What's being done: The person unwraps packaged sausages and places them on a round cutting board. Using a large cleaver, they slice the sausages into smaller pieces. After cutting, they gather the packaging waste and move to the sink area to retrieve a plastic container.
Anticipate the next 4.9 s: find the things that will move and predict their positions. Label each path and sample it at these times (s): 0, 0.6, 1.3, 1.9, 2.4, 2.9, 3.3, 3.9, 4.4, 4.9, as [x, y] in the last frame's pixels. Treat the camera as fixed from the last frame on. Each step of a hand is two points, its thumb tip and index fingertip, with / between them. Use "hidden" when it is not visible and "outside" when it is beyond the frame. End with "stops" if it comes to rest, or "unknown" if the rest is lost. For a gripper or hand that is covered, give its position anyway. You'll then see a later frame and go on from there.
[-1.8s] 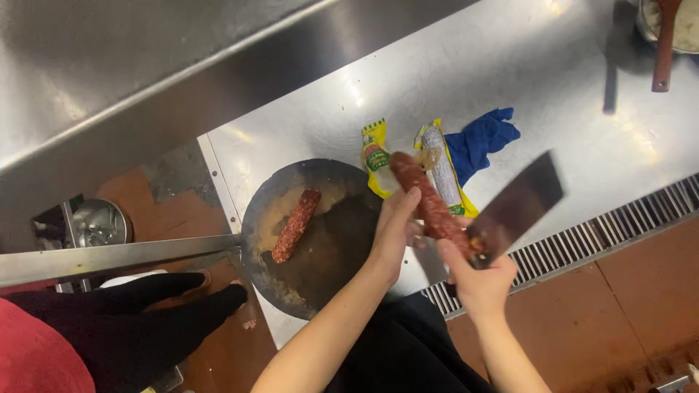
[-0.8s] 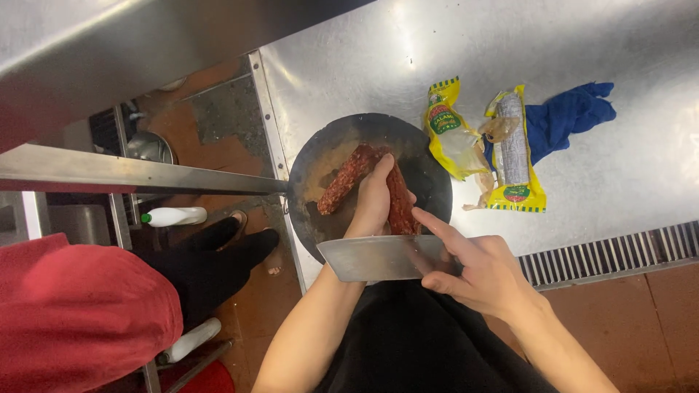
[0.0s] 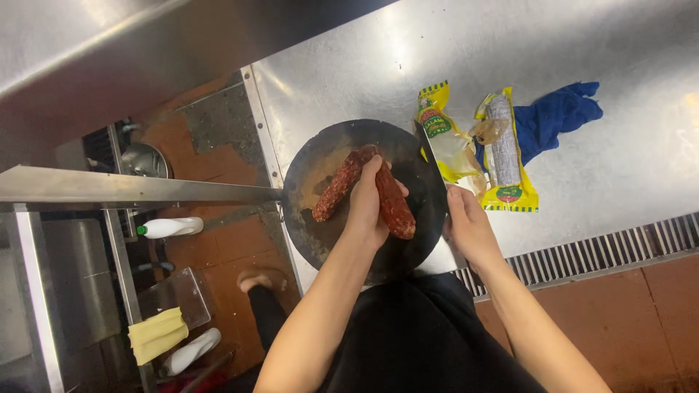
large steel cleaver: [434, 164] [370, 234] [413, 140] [375, 186] [407, 164] [406, 146] [410, 178] [381, 186] [350, 226] [353, 226]
dark red salami: [390, 196] [368, 184] [365, 186] [340, 178] [342, 169] [351, 175] [347, 179] [354, 191] [350, 198] [348, 196]
left hand: [379, 158]/[392, 166] [346, 156]/[362, 159] [339, 161]/[343, 156] [320, 158]/[319, 147] [311, 153]/[325, 140] [318, 157]/[331, 147] [313, 161]/[331, 152] [302, 156]/[316, 149] [313, 156]/[309, 161] [314, 152]/[309, 157]
right hand: [454, 189]/[447, 190] [409, 260]/[408, 204] [441, 190]/[413, 182] [419, 219]/[405, 193] [449, 194]/[420, 235] [442, 186]/[423, 242] [455, 196]/[445, 272] [434, 218]/[436, 263] [401, 248]/[393, 206] [403, 243]/[391, 213]

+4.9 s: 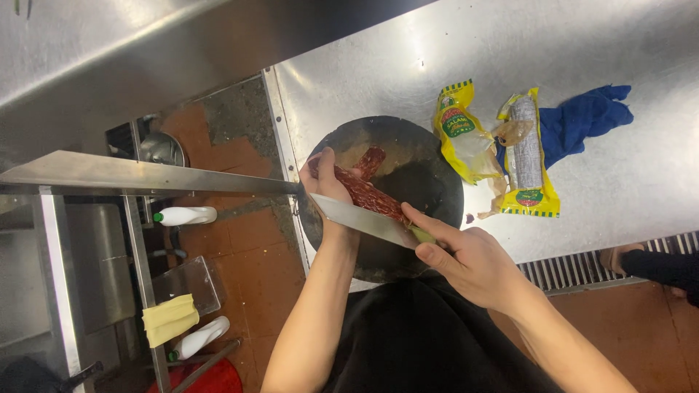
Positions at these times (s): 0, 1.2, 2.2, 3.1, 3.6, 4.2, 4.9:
large steel cleaver: [369, 224] [393, 167] [381, 196] [367, 179] [427, 141] [384, 187] [363, 155]
dark red salami: [365, 194] [350, 197] [347, 194] [350, 192] [344, 196] [344, 192] [336, 186]
left hand: [333, 148]/[327, 153] [315, 149]/[324, 149] [310, 164]/[328, 172] [294, 161]/[298, 164] [301, 156]/[317, 154] [292, 156]/[301, 146] [289, 161]/[303, 152]
right hand: [420, 244]/[408, 212] [435, 191]/[423, 253] [424, 222]/[403, 201] [402, 212]/[391, 193] [452, 171]/[443, 201] [427, 208]/[433, 277] [399, 178]/[396, 243]

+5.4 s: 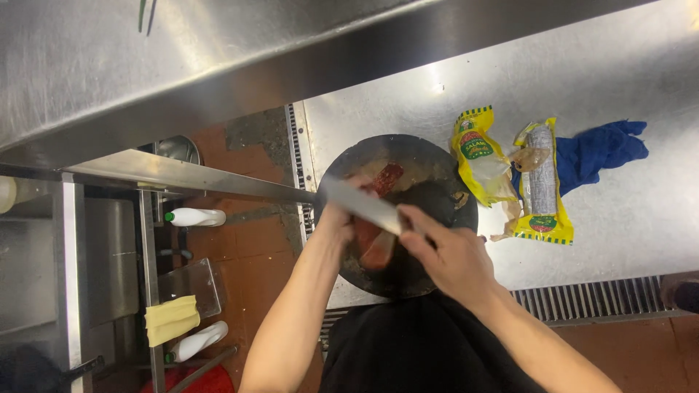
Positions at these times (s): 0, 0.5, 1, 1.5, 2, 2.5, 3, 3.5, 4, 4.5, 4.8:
large steel cleaver: [366, 206] [378, 228] [392, 189] [415, 201] [379, 205] [373, 227] [390, 185] [393, 204] [392, 172] [374, 181] [430, 172]
dark red salami: [370, 235] [373, 217] [384, 223] [369, 215] [380, 213] [375, 222] [380, 217] [378, 216] [396, 215] [408, 224] [410, 220]
translucent tan sausage casing: hidden hidden hidden hidden hidden [387, 217] [394, 203] [401, 190] [407, 178] [402, 184] [415, 194]
left hand: [375, 180]/[371, 184] [355, 167]/[352, 174] [356, 164]/[366, 184] [333, 165]/[343, 169] [361, 161]/[359, 164] [358, 162]/[359, 166] [348, 166]/[354, 166] [347, 159]/[360, 159] [365, 159]/[368, 162] [380, 185]/[399, 199] [392, 186]/[411, 196]
right hand: [412, 222]/[409, 204] [419, 250]/[400, 232] [419, 208]/[408, 205] [461, 216]/[458, 286] [420, 229]/[397, 218] [415, 243]/[396, 226] [419, 206]/[403, 218] [436, 226]/[399, 229] [422, 201]/[411, 200] [417, 204]/[404, 207] [463, 207]/[439, 184]

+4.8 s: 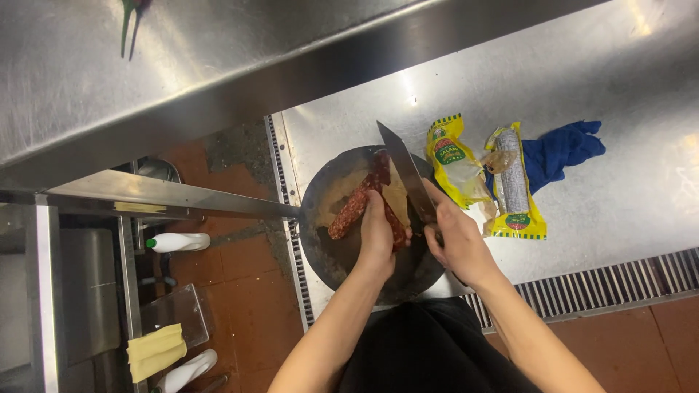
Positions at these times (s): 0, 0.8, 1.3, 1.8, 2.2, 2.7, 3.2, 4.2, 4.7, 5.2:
large steel cleaver: [407, 175] [443, 122] [437, 149] [432, 175] [428, 196] [415, 158] [453, 167] [524, 184] [522, 176] [580, 217]
dark red salami: [393, 224] [420, 205] [343, 243] [374, 225] [389, 237] [400, 226] [324, 184] [333, 200] stops
yellow salami wrapper: [511, 182] [511, 182] [511, 182] [511, 182] [511, 182] [511, 182] [511, 182] [543, 203] [513, 195] [537, 233]
translucent tan sausage casing: [396, 199] [472, 158] [549, 107] [446, 141] [451, 142] [451, 142] [466, 149] [480, 127] stops
left hand: [373, 192]/[392, 201] [406, 203]/[437, 218] [358, 262]/[347, 258] [381, 253]/[369, 232] [392, 264]/[392, 256] [407, 258]/[406, 244] [341, 207]/[321, 205] [465, 261]/[481, 241] [486, 224]/[478, 215] [543, 215]/[530, 219]
right hand: [439, 205]/[417, 186] [466, 162]/[466, 156] [609, 110]/[590, 120] [472, 201]/[467, 174] [457, 213]/[432, 194] [439, 194]/[441, 176] [457, 167]/[452, 164] [514, 217]/[587, 200] [515, 208]/[580, 180] [533, 272]/[554, 244]

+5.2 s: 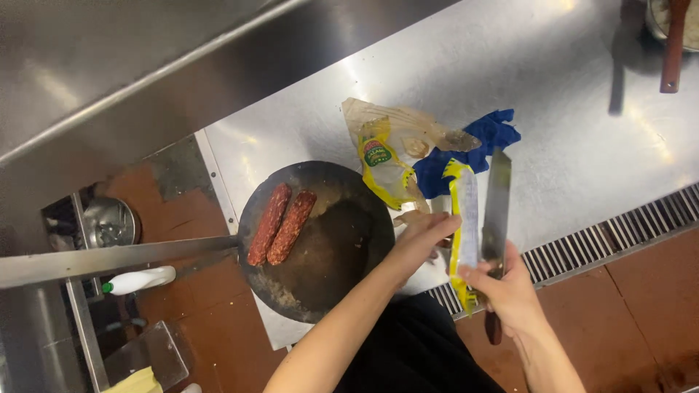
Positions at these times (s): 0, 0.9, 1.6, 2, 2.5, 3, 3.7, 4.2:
large steel cleaver: [496, 213] [358, 221] [353, 222] [348, 209] [346, 203] [358, 219] [339, 257] [338, 267]
dark red salami: hidden [332, 255] [340, 249] [339, 249] [336, 252] [337, 260] [333, 269] hidden
yellow salami wrapper: [464, 231] [324, 258] [329, 253] [329, 254] [325, 257] [331, 261] [334, 265] [343, 265]
left hand: [455, 220]/[452, 221] [348, 264]/[328, 237] [349, 260]/[330, 248] [349, 260]/[330, 247] [349, 261]/[327, 250] [350, 269]/[327, 253] [348, 276]/[327, 258] [361, 271]/[339, 265]
right hand: [460, 272]/[478, 241] [369, 264]/[381, 262] [388, 264]/[387, 258] [384, 257]/[382, 242] [365, 240]/[372, 234] [388, 245]/[378, 236] [361, 285]/[372, 241] [363, 294]/[373, 243]

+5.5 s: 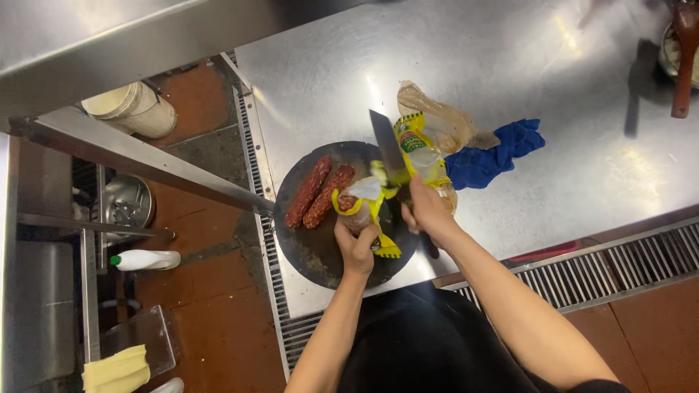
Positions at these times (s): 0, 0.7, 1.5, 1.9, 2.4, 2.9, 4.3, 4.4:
large steel cleaver: [390, 151] [425, 197] [580, 185] [567, 148] [500, 172] [540, 155] [372, 264] [369, 269]
dark red salami: [352, 207] [385, 200] [376, 209] [353, 215] [355, 229] [353, 219] [361, 216] [361, 218]
yellow salami wrapper: [369, 210] [399, 222] [478, 254] [510, 149] [478, 179] [494, 171] stops
left hand: [374, 223]/[371, 221] [403, 191]/[400, 206] [380, 207]/[388, 209] [352, 235]/[337, 220] [349, 247]/[311, 238] [360, 229]/[342, 214] [340, 182]/[348, 191] [341, 183]/[349, 192]
right hand: [406, 179]/[398, 214] [413, 243]/[426, 218] [523, 275]/[525, 250] [507, 188]/[540, 172] [492, 202]/[510, 189] [527, 187]/[564, 174] [399, 287]/[394, 216] [397, 292]/[392, 218]

